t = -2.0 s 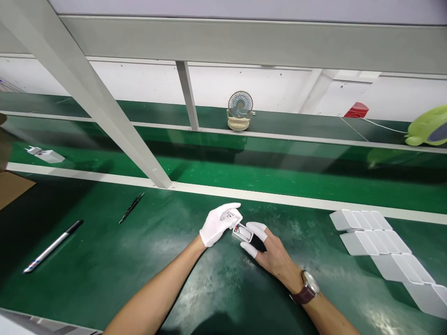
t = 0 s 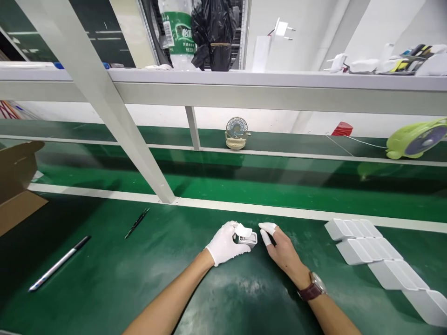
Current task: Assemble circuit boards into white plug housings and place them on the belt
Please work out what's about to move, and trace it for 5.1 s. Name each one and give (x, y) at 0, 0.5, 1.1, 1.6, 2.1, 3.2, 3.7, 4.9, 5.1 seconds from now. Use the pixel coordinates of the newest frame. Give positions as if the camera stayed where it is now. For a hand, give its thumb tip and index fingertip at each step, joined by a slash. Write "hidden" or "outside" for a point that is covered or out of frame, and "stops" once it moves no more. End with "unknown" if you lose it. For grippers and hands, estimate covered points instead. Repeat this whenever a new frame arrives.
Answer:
white plug housing with circuit board and pronged cap: (245, 237) (229, 200) (142, 152) stops
left hand: (250, 249)/(247, 238) (223, 201)/(218, 197) (209, 196)/(203, 191) (233, 216)/(227, 207) (238, 220)/(233, 210) (243, 223)/(244, 224) (248, 240)/(249, 254) (246, 252)/(252, 260) (246, 251)/(253, 259)
right hand: (264, 235)/(257, 225) (259, 240)/(252, 233) (260, 240)/(253, 235) (260, 241)/(253, 236) (257, 240)/(253, 237) (253, 244)/(245, 240) (255, 246)/(247, 243) (258, 248)/(246, 241) (259, 248)/(247, 241)

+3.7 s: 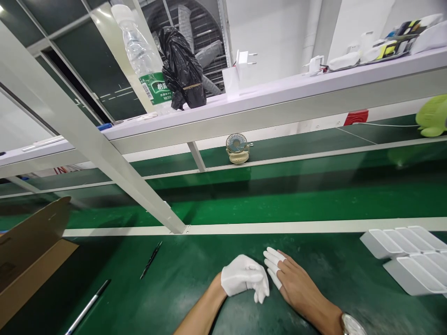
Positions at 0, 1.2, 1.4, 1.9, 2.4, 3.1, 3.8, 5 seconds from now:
left hand: (263, 276)/(269, 292) (263, 294)/(273, 301) (262, 292)/(274, 299) (263, 295)/(280, 293) (261, 297)/(282, 293) (266, 310)/(270, 308) (267, 289)/(271, 297) (278, 283)/(280, 289)
right hand: (278, 276)/(269, 273) (283, 278)/(267, 270) (284, 279)/(268, 270) (287, 280)/(263, 260) (287, 284)/(275, 281) (286, 282)/(264, 268) (273, 271)/(260, 255) outside

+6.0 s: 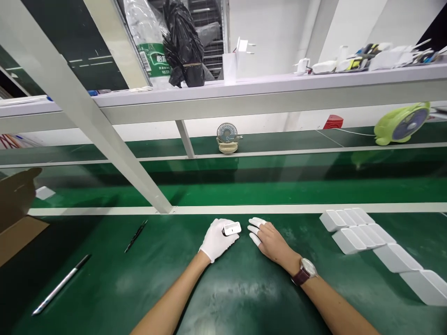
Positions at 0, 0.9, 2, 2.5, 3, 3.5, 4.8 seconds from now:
empty white plug housing: (232, 229) (237, 235) (228, 232) (225, 233) (222, 235) (221, 230) (229, 228)
left hand: (235, 235)/(236, 226) (237, 247)/(241, 227) (234, 235)/(231, 222) (231, 234)/(228, 220) (227, 237)/(220, 221) (229, 234)/(220, 219) (232, 240)/(229, 219)

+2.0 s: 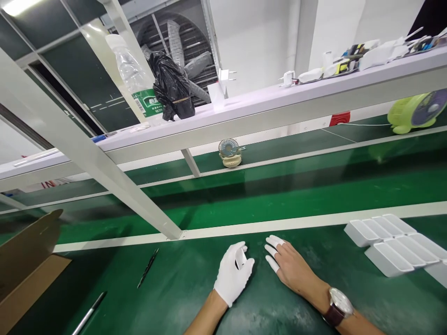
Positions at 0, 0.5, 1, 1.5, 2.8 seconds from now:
left hand: (249, 260)/(245, 244) (246, 259)/(241, 243) (242, 263)/(233, 243) (244, 258)/(233, 241) (247, 266)/(242, 241)

